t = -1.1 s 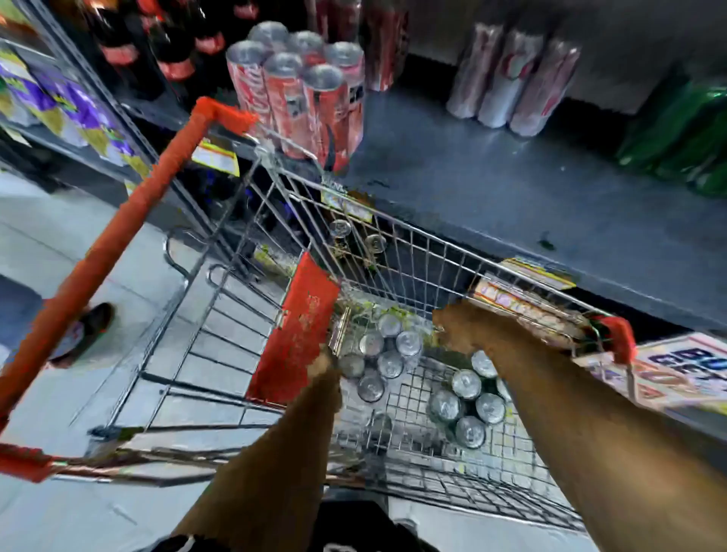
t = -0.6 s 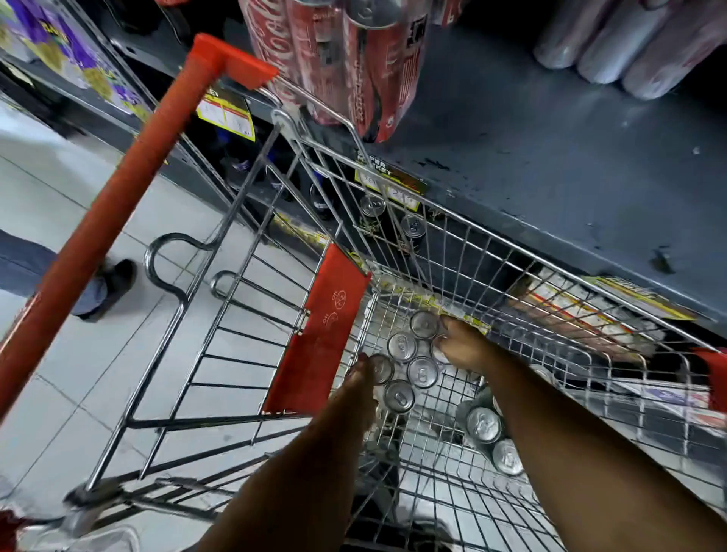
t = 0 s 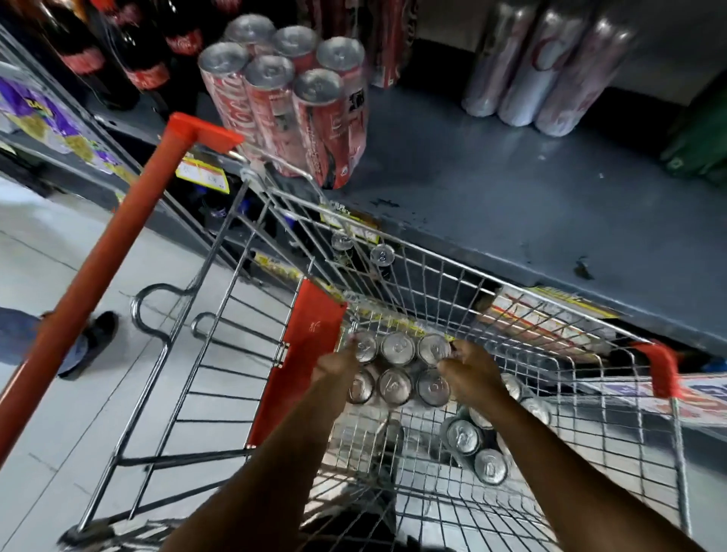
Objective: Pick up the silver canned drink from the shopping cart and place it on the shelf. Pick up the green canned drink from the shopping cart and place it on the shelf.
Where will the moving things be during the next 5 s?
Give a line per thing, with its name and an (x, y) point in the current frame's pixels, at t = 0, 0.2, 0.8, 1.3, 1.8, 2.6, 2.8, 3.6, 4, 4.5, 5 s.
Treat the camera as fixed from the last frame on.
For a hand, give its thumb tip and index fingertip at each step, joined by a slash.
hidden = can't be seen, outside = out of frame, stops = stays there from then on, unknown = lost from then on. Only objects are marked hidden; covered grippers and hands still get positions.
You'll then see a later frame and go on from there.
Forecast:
six-pack of silver Diet Coke cans: (396, 376) (421, 344) (497, 177) (468, 152) stops
six-pack of green cans: (491, 432) (491, 432) (491, 432) (491, 432) (491, 432) (493, 439) (514, 433) (706, 229) (685, 223) (692, 226) outside
left hand: (360, 328)/(352, 350) (381, 282)/(367, 309) (470, 101)/(453, 118) (445, 70)/(435, 97) (415, 329)/(405, 336) (466, 417)/(455, 434) (485, 389)/(466, 403) (667, 147)/(624, 149) (665, 193)/(604, 163) (604, 262)/(573, 227) (700, 301)/(664, 266)
right hand: (439, 358)/(448, 343) (474, 330)/(480, 317) (594, 147)/(600, 142) (562, 106)/(557, 124) (501, 355)/(496, 349) (516, 412)/(534, 417) (551, 402)/(556, 433) outside outside (695, 283)/outside outside

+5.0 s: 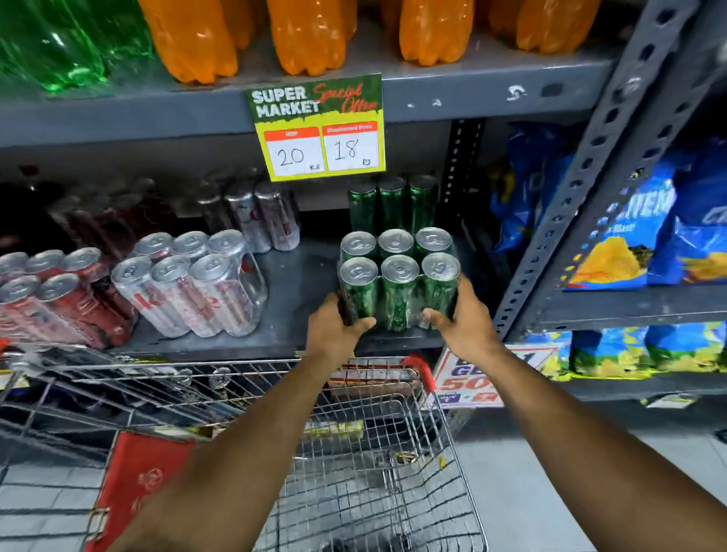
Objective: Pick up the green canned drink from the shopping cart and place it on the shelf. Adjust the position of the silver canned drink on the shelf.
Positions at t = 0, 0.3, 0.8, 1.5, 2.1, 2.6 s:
six-pack of silver Diet Coke cans: (193, 285) (193, 285) (193, 285) (199, 281) (232, 291) (233, 289)
left hand: (374, 319)/(350, 306) (374, 319)/(351, 304) (340, 336)/(313, 311) (170, 326)/(164, 304) (197, 330)/(184, 311) (198, 332)/(184, 312)
right hand: (425, 309)/(447, 271) (426, 309)/(447, 272) (404, 330)/(431, 293) (231, 320)/(245, 289) (263, 329)/(280, 302) (264, 328)/(279, 298)

